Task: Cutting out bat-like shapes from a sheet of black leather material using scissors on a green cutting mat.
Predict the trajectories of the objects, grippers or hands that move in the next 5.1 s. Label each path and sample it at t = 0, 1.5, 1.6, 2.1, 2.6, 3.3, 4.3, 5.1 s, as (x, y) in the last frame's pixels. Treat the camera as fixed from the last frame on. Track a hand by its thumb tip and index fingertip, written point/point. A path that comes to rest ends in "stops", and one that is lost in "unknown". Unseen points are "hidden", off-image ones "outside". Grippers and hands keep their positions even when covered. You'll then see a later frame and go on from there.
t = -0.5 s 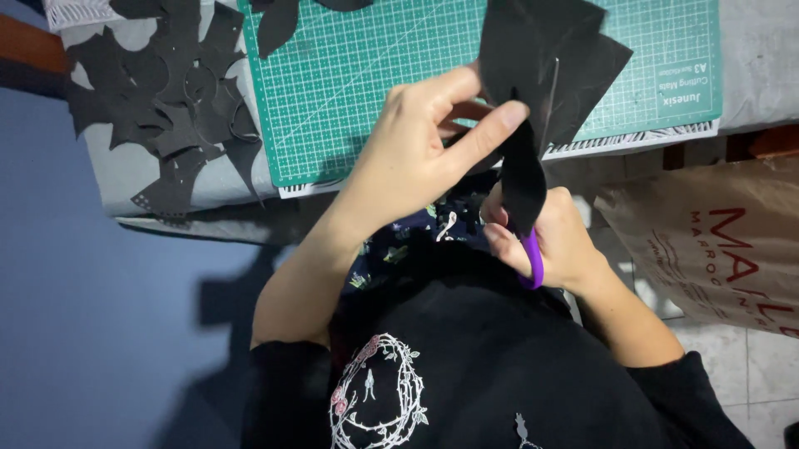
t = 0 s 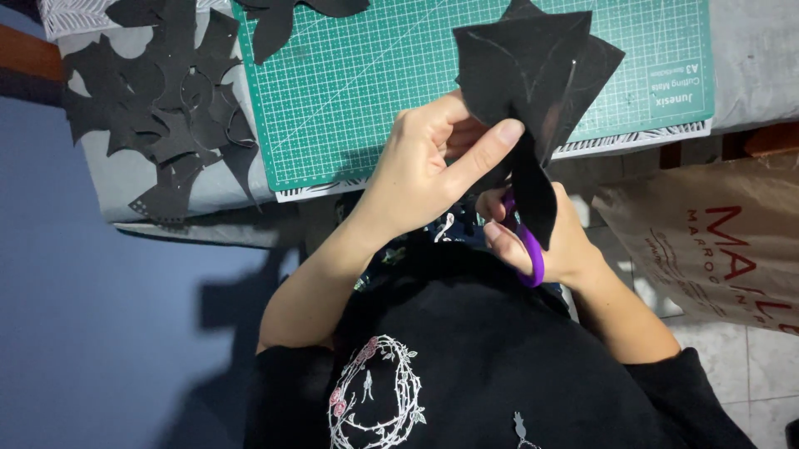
purple-handled scissors: (537, 178) (560, 167) (560, 168) (552, 164) (555, 157) (552, 159) (541, 162) (548, 162)
black leather piece with leaf-shaped lobes: (522, 100) (552, 123) (552, 126) (547, 125) (553, 120) (549, 120) (524, 134) (517, 147)
left hand: (513, 139)/(517, 133) (533, 141)/(519, 143) (531, 139)/(525, 136) (528, 134)/(523, 135) (539, 124)/(534, 104) (531, 120)/(521, 132) (519, 116)/(511, 134) (522, 126)/(508, 152)
right hand: (493, 234)/(502, 226) (507, 236)/(513, 213) (504, 234)/(509, 209) (492, 223)/(487, 160) (493, 224)/(481, 166) (495, 219)/(486, 173) (504, 234)/(485, 216) (514, 228)/(502, 219)

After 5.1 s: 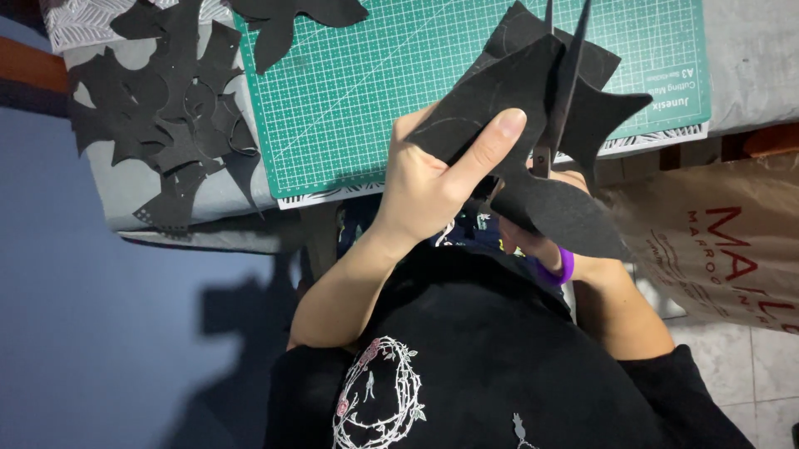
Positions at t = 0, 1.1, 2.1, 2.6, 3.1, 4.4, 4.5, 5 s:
purple-handled scissors: (546, 162) (554, 168) (542, 159) (508, 137) (575, 79) (558, 159) (530, 185) (506, 190)
black leather piece with leaf-shaped lobes: (509, 147) (494, 155) (472, 161) (460, 148) (435, 170) (437, 84) stops
left hand: (514, 127)/(502, 153) (505, 137)/(453, 179) (485, 146)/(441, 173) (465, 126)/(427, 167) (449, 168)/(448, 161) (466, 139)/(435, 135) (466, 139)/(431, 132) (470, 145)/(442, 130)
right hand: (512, 228)/(501, 219) (527, 235)/(523, 209) (524, 229)/(513, 198) (479, 198)/(486, 183) (518, 124)/(514, 120) (523, 214)/(520, 206) (503, 265)/(503, 235) (471, 271)/(485, 234)

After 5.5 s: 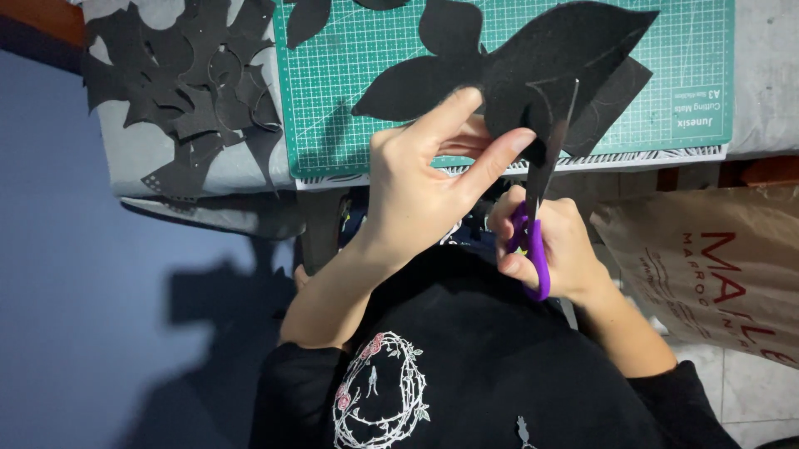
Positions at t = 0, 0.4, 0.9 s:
left hand: (523, 140)/(486, 136) (526, 146)/(492, 133) (518, 138)/(501, 120)

